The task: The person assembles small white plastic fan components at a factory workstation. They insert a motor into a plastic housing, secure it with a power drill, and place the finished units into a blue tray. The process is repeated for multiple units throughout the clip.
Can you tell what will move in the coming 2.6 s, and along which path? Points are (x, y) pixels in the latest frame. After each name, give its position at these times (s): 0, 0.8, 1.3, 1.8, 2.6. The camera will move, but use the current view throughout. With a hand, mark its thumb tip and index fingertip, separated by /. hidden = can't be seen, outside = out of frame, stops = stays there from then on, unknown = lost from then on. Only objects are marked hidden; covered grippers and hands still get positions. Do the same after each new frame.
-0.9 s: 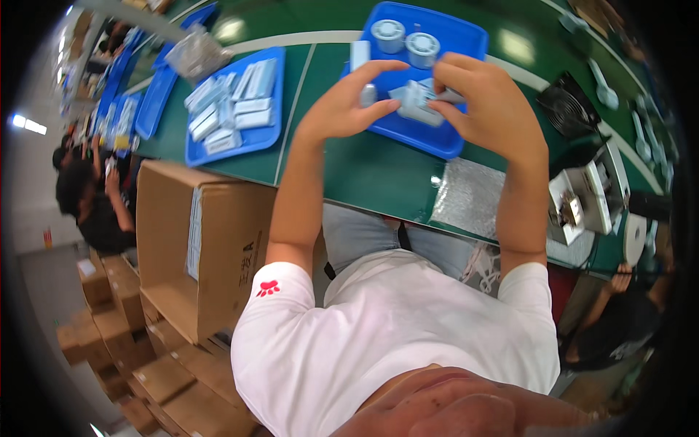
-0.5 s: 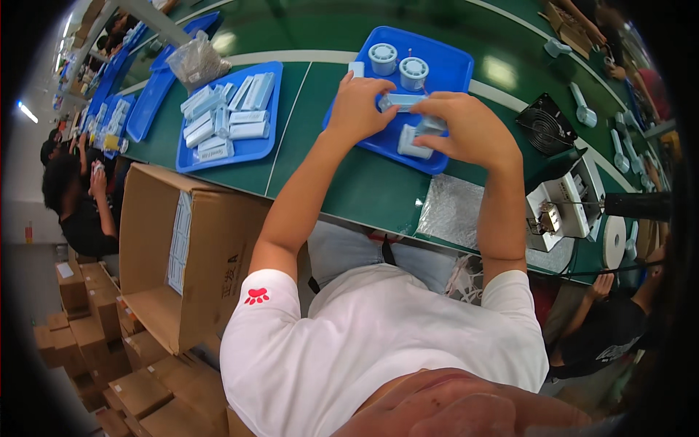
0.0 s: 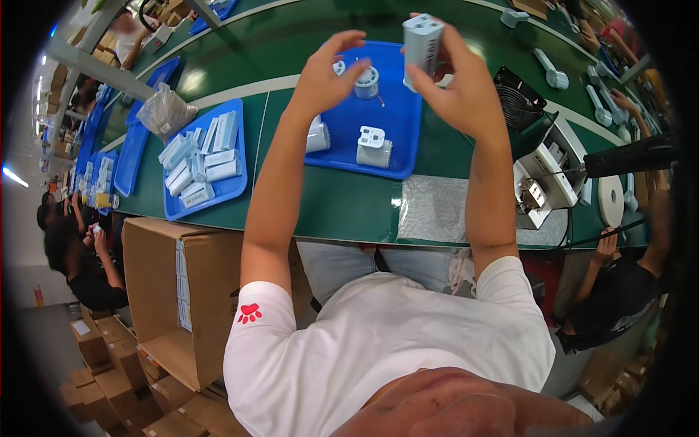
light blue fan handle housing: (422, 51) (484, 66) (470, 63) (480, 62) (454, 71)
round fan motor head with wires: (366, 81) (357, 31) (362, 36) (363, 41) (378, 52)
left hand: (371, 73)/(367, 38) (376, 50)/(339, 1) (387, 57)/(353, 2) (382, 66)/(355, 5) (399, 87)/(382, 13)
right hand: (412, 72)/(410, 34) (469, 78)/(505, 28) (458, 78)/(484, 27) (468, 77)/(504, 28) (445, 87)/(461, 23)

